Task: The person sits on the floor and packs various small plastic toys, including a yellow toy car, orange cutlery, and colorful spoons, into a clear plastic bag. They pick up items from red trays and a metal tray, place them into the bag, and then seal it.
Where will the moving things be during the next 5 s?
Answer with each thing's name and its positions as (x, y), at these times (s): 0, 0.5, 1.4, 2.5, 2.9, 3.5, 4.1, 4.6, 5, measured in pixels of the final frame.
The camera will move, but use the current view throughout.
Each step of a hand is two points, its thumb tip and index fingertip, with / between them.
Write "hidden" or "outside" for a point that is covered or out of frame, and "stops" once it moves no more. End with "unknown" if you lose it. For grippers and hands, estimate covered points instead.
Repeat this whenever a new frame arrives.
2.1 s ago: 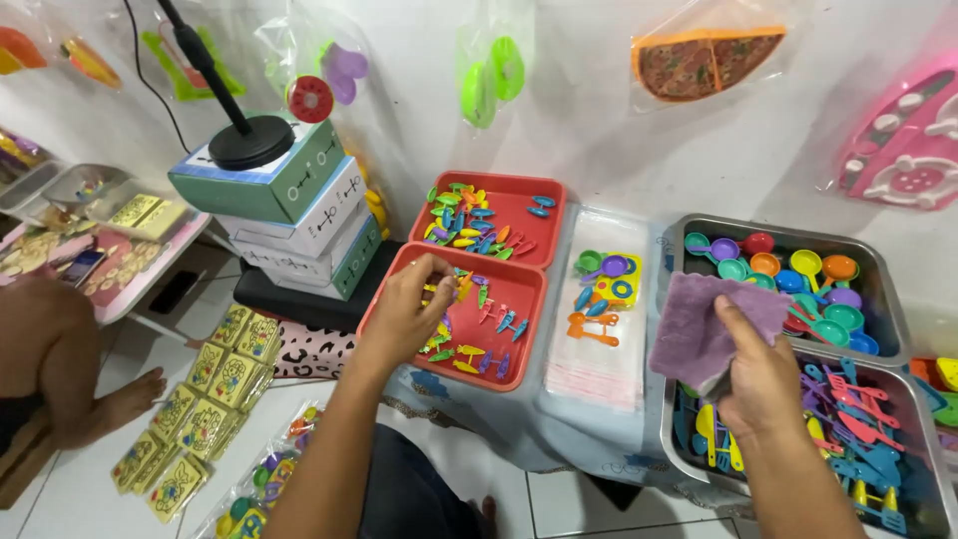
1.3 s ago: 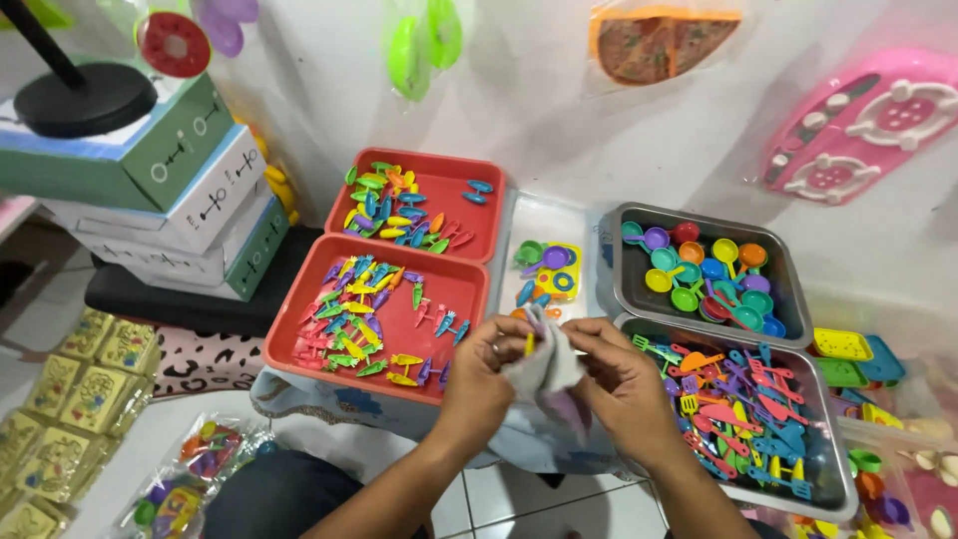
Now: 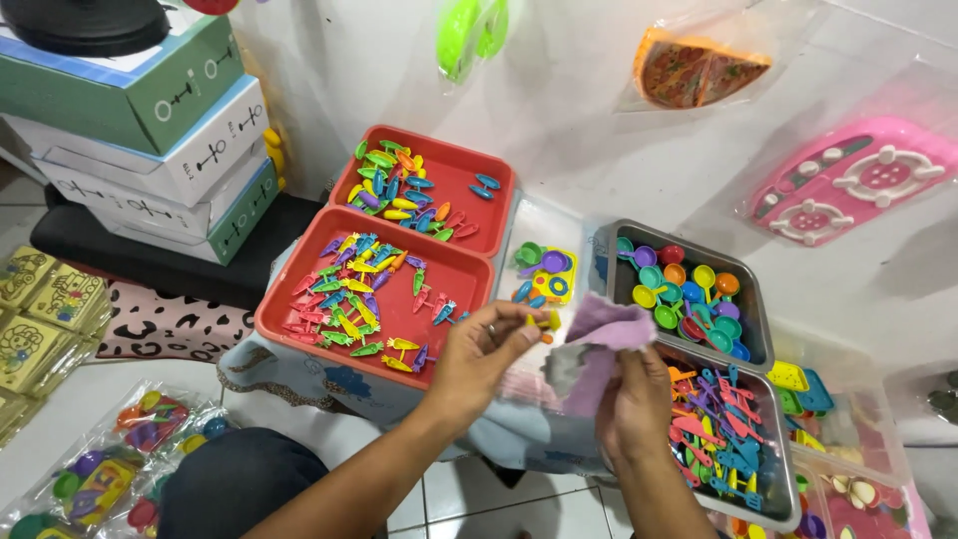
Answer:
purple cloth: (597, 349) (575, 356) (565, 381) (672, 340) (581, 423) (631, 212) (614, 235) stops
small yellow toy food piece: (545, 322) (543, 323) hidden (568, 337) stops
clear plastic bag: (542, 277) (542, 277) (542, 277) (542, 277) (542, 277) (542, 277) (542, 277) (542, 277) (537, 328)
left hand: (535, 336)/(540, 317) (536, 343)/(528, 327) (545, 357)/(566, 345) (603, 363)/(612, 278) (560, 416)/(561, 414) (513, 334)/(517, 315) (498, 366)/(502, 366) (498, 333)/(524, 306) (498, 334)/(532, 311)
right hand: (623, 348)/(615, 336) (597, 357)/(587, 346) (583, 358)/(574, 347) (673, 325)/(673, 323) (599, 434)/(584, 389) (667, 194)/(664, 194) (543, 308)/(539, 299) (539, 348)/(535, 340) (549, 337)/(540, 332)

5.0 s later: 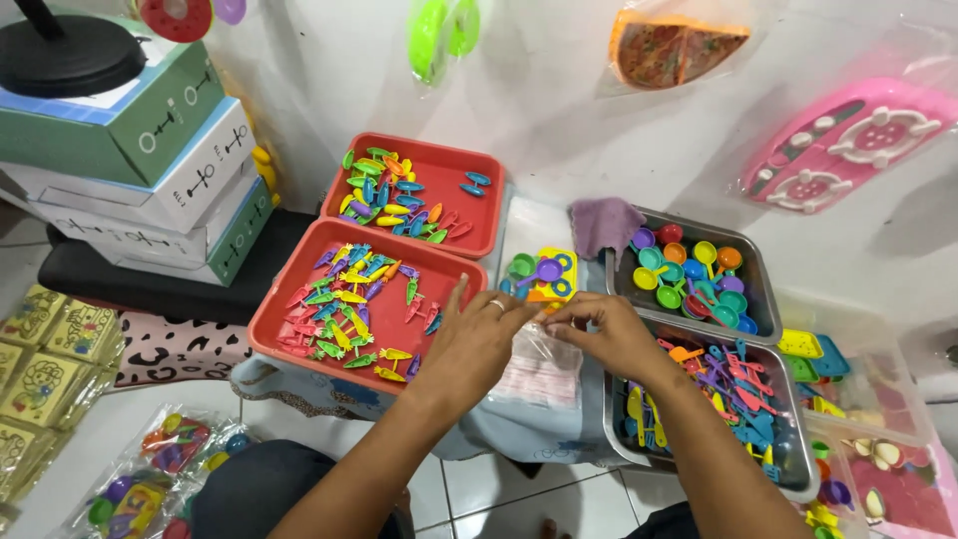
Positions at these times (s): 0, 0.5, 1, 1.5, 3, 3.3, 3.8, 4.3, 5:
clear plastic bag: (539, 326) (541, 337) (475, 337) (503, 310) (489, 328) (503, 343) (502, 347) (539, 340) (564, 356)
yellow toy stove: (555, 274) (555, 274) (555, 274) (555, 274) (555, 274) (561, 266) (574, 243) (696, 288) (624, 317)
orange toy cutlery set: (542, 310) (545, 306) (557, 324) stops
green toy pot: (521, 266) (522, 279) (521, 314) stops
small blue toy food piece: (513, 289) (513, 293) (530, 356) (530, 356) (530, 356) (530, 356) (530, 356) (530, 356) hidden
left hand: (501, 335)/(533, 309) (536, 347)/(538, 348) (463, 312)/(469, 308) (432, 261)/(504, 245) (459, 268)/(477, 265) (470, 279)/(488, 274) (475, 287)/(492, 281) (532, 331)/(549, 324) (571, 373)/(580, 364)
right hand: (554, 334)/(544, 329) (543, 333)/(542, 322) (558, 288)/(554, 273) (542, 343)/(548, 332) (549, 303)/(557, 269) (556, 272)/(575, 249) (566, 246)/(582, 225) (717, 315)/(744, 267) (650, 324)/(664, 295)

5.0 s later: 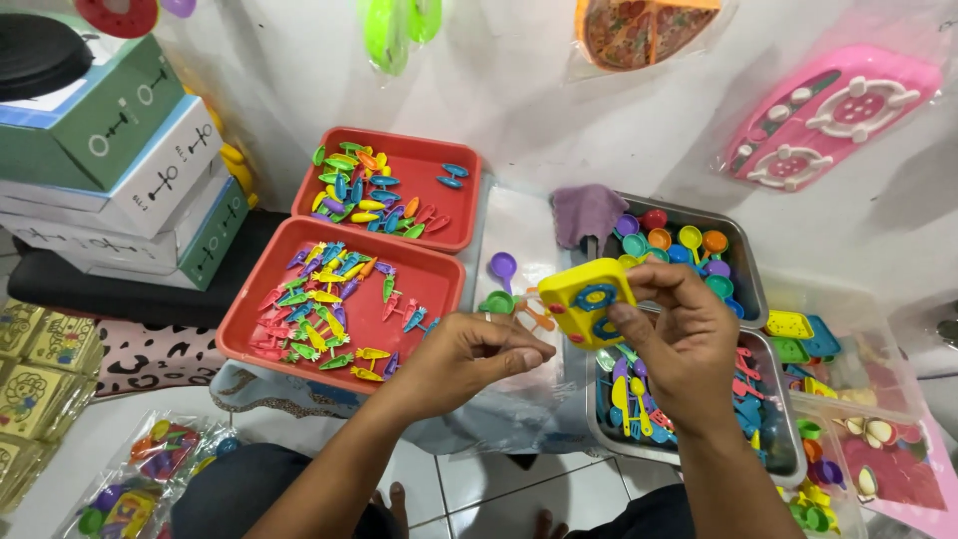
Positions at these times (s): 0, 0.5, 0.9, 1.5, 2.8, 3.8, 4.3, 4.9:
clear plastic bag: (536, 344) (523, 359) (524, 359) (532, 350) (549, 309) (571, 307) (580, 292) (601, 293)
yellow toy stove: (590, 302) (566, 319) (561, 325) (537, 337) (551, 337) (552, 350) (555, 338) (553, 358)
left hand: (537, 361)/(548, 352) (533, 363)/(540, 359) (525, 345)/(538, 342) (530, 340)/(544, 333) (537, 363)/(546, 341) (539, 360)/(548, 354) (534, 353)/(546, 339) (543, 370)/(553, 356)
right hand: (614, 307)/(628, 278) (593, 314)/(603, 279) (582, 324)/(585, 290) (554, 330)/(552, 302) (586, 311)/(583, 303) (570, 322)/(566, 313) (615, 328)/(615, 250) (581, 319)/(579, 306)

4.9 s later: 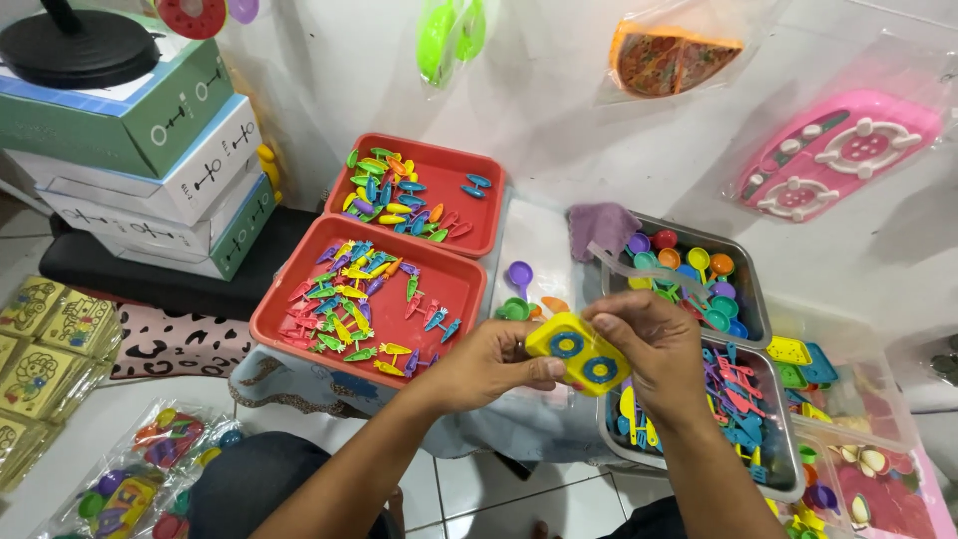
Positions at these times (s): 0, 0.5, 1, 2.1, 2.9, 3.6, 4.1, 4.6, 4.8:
clear plastic bag: (620, 299) (612, 302) (533, 245) (540, 283) (547, 281) (598, 294) (619, 303) (529, 345) (509, 334)
yellow toy stove: (578, 355) (572, 362) (546, 299) (550, 328) (548, 324) (566, 352) (557, 369) (530, 369) (522, 419)
left hand: (563, 369)/(570, 356) (559, 368)/(570, 360) (533, 320)/(535, 306) (523, 310)/(533, 306) (533, 323)/(538, 294) (556, 376)/(559, 358) (561, 377)/(574, 335) (536, 322)/(550, 296) (508, 288)/(526, 272)
right hand: (598, 324)/(597, 311) (594, 325)/(583, 311) (575, 346)/(581, 306) (569, 361)/(562, 331) (569, 354)/(565, 314) (584, 332)/(579, 328) (607, 320)/(613, 318) (554, 373)/(547, 344) (544, 417)/(536, 391)

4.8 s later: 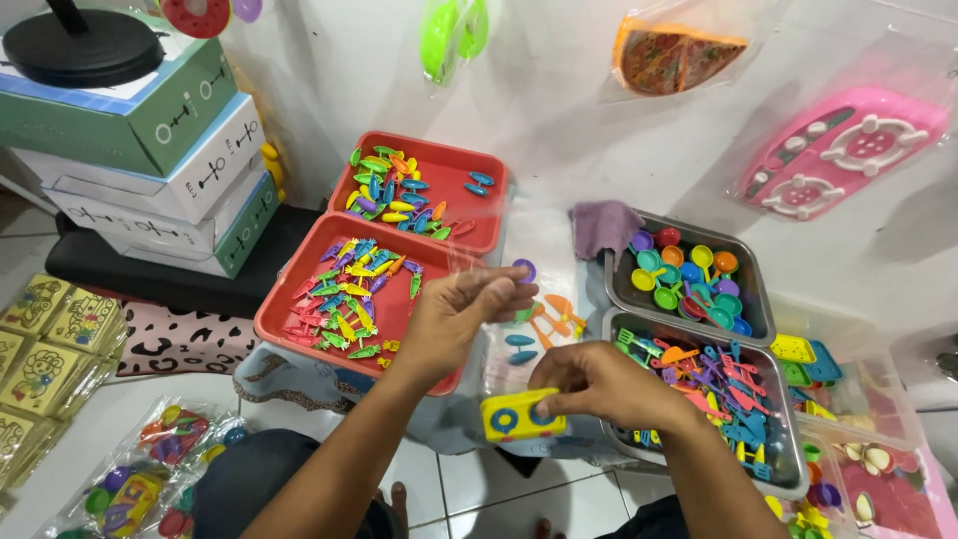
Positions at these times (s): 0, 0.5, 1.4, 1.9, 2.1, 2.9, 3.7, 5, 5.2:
clear plastic bag: (509, 329) (517, 324) (508, 330) (516, 356) (521, 356) (531, 353) (533, 334) (569, 297) (563, 306)
yellow toy stove: (522, 415) (507, 404) (495, 410) (489, 416) (489, 415) (491, 414) (506, 409) (531, 366) (531, 371)
orange toy cutlery set: (551, 319) (551, 319) (653, 265) (608, 289) (630, 285) (596, 327) (556, 313) (575, 291) (554, 316)
left hand: (506, 284)/(524, 268) (513, 282)/(527, 272) (522, 300)/(523, 285) (553, 335)/(554, 329) (557, 346)/(557, 338) (560, 352)/(561, 335) (543, 314)/(543, 307) (545, 356)/(553, 340) (545, 359)/(546, 344)
right hand: (544, 412)/(536, 387) (574, 322)/(581, 311) (711, 261)/(716, 247) (652, 291)/(671, 266) (663, 290)/(687, 265) (606, 334)/(612, 305) (568, 335)/(573, 270) (598, 288)/(597, 268) (599, 302)/(588, 264)

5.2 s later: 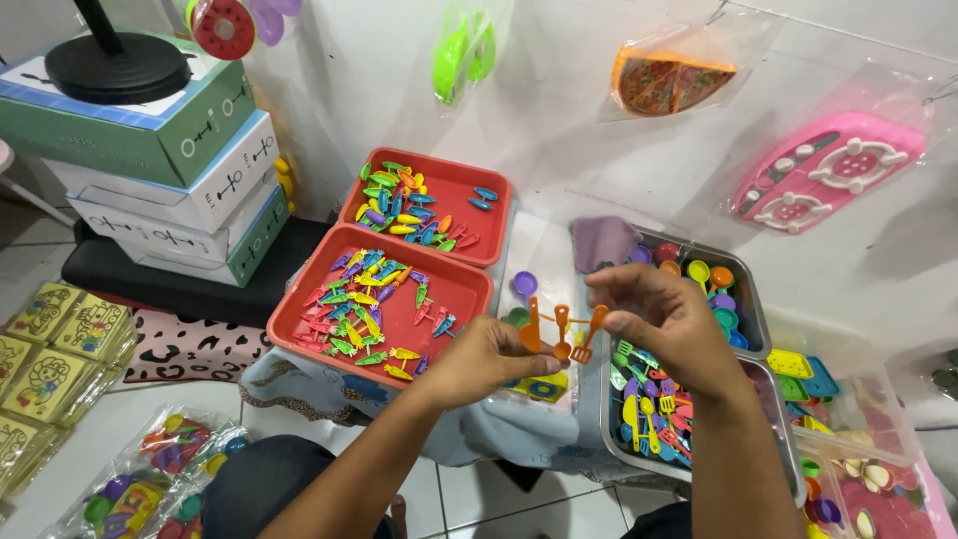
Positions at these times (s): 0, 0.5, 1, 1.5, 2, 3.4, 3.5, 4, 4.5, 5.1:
clear plastic bag: (569, 322) (585, 294) (590, 302) (588, 309) (583, 309) (579, 268) (582, 259) (567, 293) (570, 307) (553, 322)
yellow toy stove: (537, 385) (534, 387) (534, 391) (531, 378) (532, 386) (536, 371) (536, 370) (536, 370) (534, 368) (538, 362)
orange toy cutlery set: (561, 331) (561, 319) (554, 336) (565, 337) (570, 356) (556, 329) (556, 326) (552, 323) (546, 334) (544, 322)
left hand: (551, 373)/(552, 358) (556, 366)/(558, 349) (554, 373)/(550, 368) (548, 331)/(568, 330) (551, 338)/(568, 340) (542, 368)/(546, 347) (539, 365)/(544, 344) (544, 381)/(549, 339) stops
right hand: (604, 318)/(593, 282) (582, 311)/(584, 294) (566, 337)/(566, 285) (568, 321)/(566, 291) (557, 322)/(558, 310) (584, 338)/(575, 314) (587, 320)/(581, 303) (591, 313)/(588, 299) (590, 315)/(585, 284) (586, 306)/(583, 284)

